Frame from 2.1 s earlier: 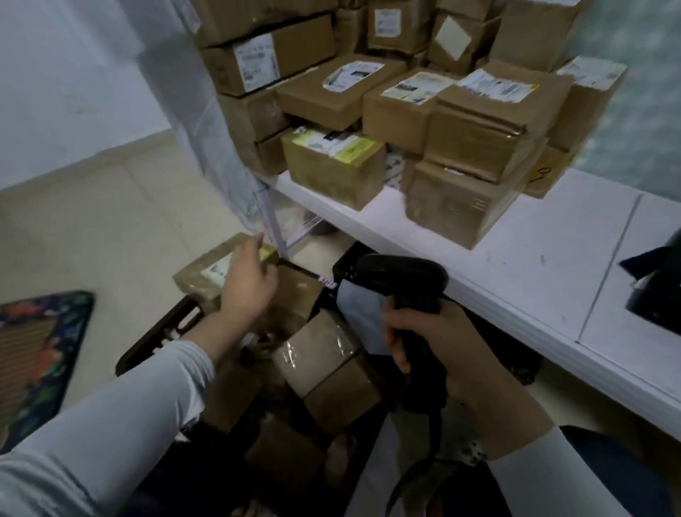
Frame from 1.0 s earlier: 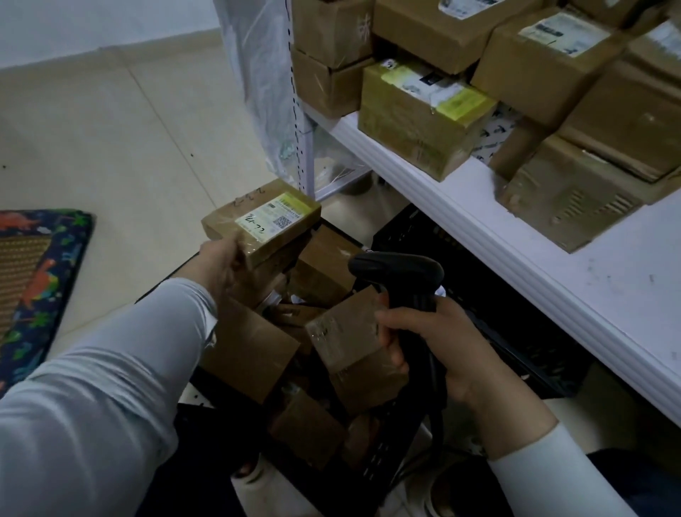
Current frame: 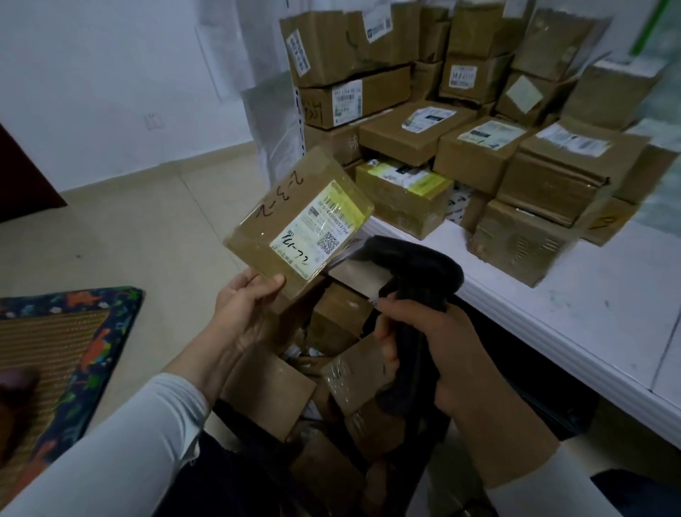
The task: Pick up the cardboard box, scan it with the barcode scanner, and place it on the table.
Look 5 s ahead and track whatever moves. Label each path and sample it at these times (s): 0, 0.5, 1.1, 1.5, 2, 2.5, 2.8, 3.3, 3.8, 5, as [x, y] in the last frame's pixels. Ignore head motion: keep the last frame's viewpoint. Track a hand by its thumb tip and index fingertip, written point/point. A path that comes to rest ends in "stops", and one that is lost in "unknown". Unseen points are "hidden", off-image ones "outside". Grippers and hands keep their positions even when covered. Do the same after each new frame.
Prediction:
black barcode scanner: [415, 296] [472, 287] [489, 281] [528, 288] outside outside outside [618, 229] [571, 227] outside
cardboard box with yellow-white label marked 2-3-2: [300, 226] [335, 210] [344, 206] [385, 219] [606, 291] [628, 256] [673, 257] outside stops
flat cardboard box with white label: [417, 130] [417, 130] [417, 130] [417, 130] [417, 130] [417, 130] [417, 130] [417, 130] [414, 125] outside
left hand: [283, 287]/[279, 273] [324, 278]/[321, 261] [335, 276]/[331, 258] [368, 291]/[361, 267] [601, 358]/[578, 344] outside/[652, 274] outside [439, 125]/[442, 128] [410, 125]/[404, 137] outside
right hand: [375, 303]/[383, 327] [423, 282]/[415, 307] [434, 270]/[434, 291] [476, 271]/[467, 283] outside outside outside [574, 220]/[552, 217] [527, 229]/[511, 225] outside

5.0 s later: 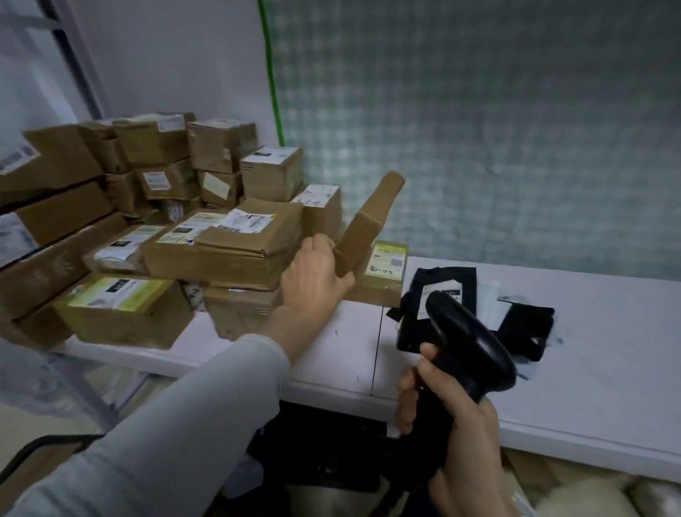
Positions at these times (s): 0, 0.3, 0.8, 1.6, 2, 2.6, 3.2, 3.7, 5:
black barcode scanner: [460, 371] [464, 355] [458, 342] [473, 333] [505, 320] [470, 314] [321, 399] [185, 494] [166, 504]
cardboard box with yellow-white label marked 2-3-2: [381, 272] [381, 272] [381, 272] [381, 272] [433, 267] [364, 255] stops
flat cardboard box with white label: [368, 222] [366, 235] [364, 250] [363, 270] [368, 293] stops
left hand: [352, 268]/[329, 244] [355, 273]/[335, 251] [370, 289]/[343, 274] [427, 281]/[411, 276] [438, 279]/[408, 253] [395, 275]/[346, 247] [267, 406]/[274, 386] outside outside
right hand: [411, 368]/[411, 345] [421, 359]/[417, 339] [417, 344]/[414, 328] [437, 333]/[431, 319] [469, 319]/[463, 310] [431, 320]/[426, 306] [281, 435]/[283, 423] outside outside

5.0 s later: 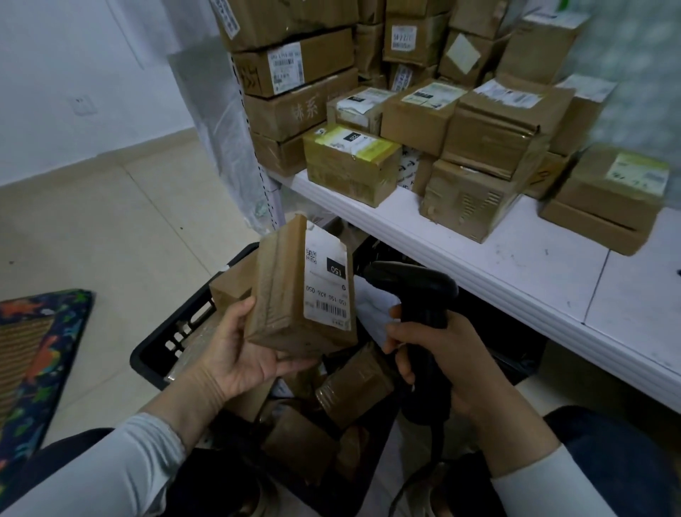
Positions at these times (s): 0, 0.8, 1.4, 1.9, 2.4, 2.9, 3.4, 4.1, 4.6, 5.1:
black barcode scanner: [421, 309] [433, 325] [441, 311] [449, 262] hidden hidden hidden hidden hidden [372, 306]
taped cardboard box with white label 150: [302, 288] [281, 252] [288, 239] [352, 58] hidden hidden hidden hidden [376, 75] [376, 75]
left hand: [267, 305]/[311, 303] [247, 265]/[280, 265] [252, 254]/[284, 257] [307, 68]/[335, 101] unknown
right hand: [385, 325]/[385, 318] [393, 353]/[402, 372] [403, 337]/[407, 364] [405, 307]/[401, 318] unknown

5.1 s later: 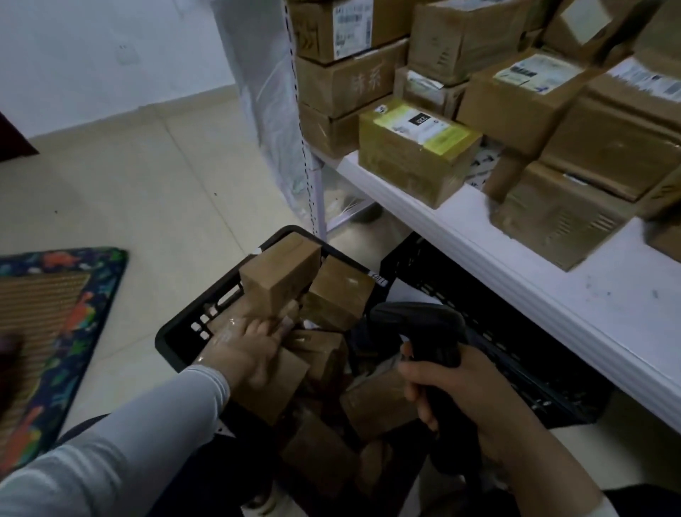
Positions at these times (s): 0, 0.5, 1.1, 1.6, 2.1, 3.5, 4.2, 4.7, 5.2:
black barcode scanner: [431, 346] [417, 346] [431, 357] [456, 362] [504, 375] [639, 284] hidden hidden hidden
cardboard box with white label 070: [261, 375] [266, 386] [271, 394] [325, 349] [337, 316] outside hidden hidden hidden
left hand: [263, 380]/[287, 316] [283, 319]/[253, 313] [298, 340]/[294, 331] [300, 404]/[280, 276] [304, 363]/[299, 285] [459, 135]/outside unknown
right hand: [394, 363]/[393, 357] [384, 362]/[386, 355] [393, 374]/[392, 363] [415, 379]/[419, 382] [449, 382]/[455, 415] [589, 250]/[577, 302] unknown

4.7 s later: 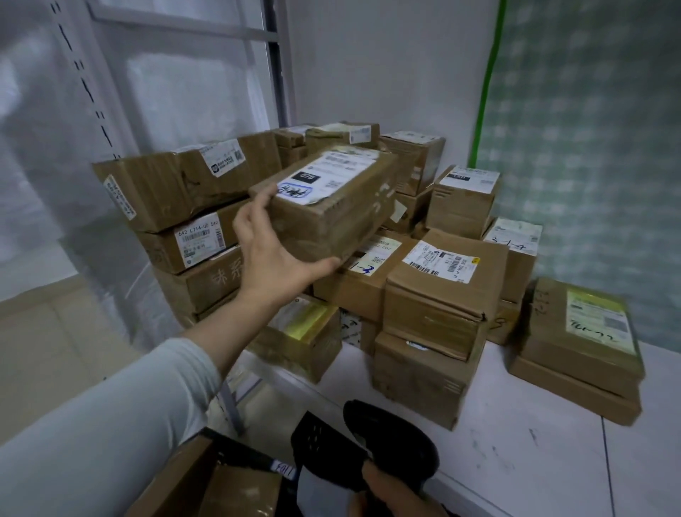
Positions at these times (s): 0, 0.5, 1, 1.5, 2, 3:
cardboard box with white label marked 2-2-19: [239, 494] [239, 494] [239, 494] outside outside outside

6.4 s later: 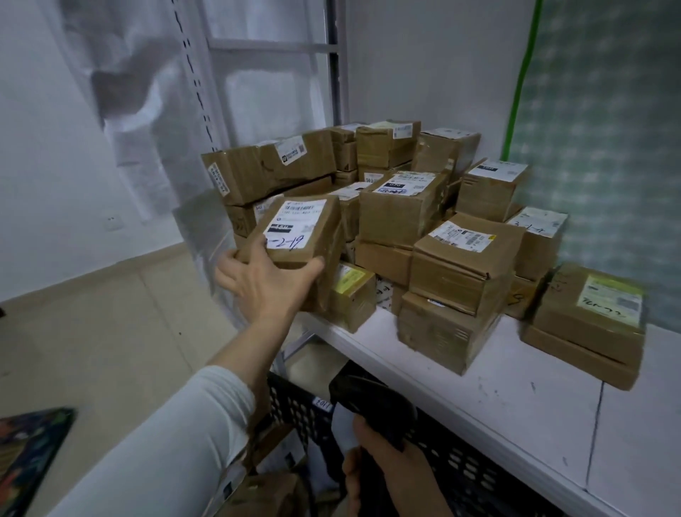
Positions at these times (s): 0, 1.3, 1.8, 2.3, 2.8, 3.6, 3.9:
black barcode scanner: [378, 421] [380, 437] [378, 434] [361, 453] [336, 470] [320, 460] [343, 468]
cardboard box with white label marked 2-2-19: [296, 243] [323, 251] [317, 247] [319, 257] stops
narrow plain cardboard box: [218, 410] [218, 410] [218, 410] [218, 410] [218, 410] [230, 398] [294, 413]
left hand: [318, 258]/[265, 236] [338, 273]/[304, 243] [337, 274]/[303, 250] [304, 323]/[282, 299] [255, 487]/[246, 472] [233, 434]/[197, 393] [283, 477]/[263, 409]
right hand: [346, 427]/[343, 439] [343, 438]/[344, 493] [343, 433]/[345, 485] [329, 449]/[329, 483] [312, 474]/[316, 501] [296, 467]/[301, 491] [315, 471]/[318, 496]

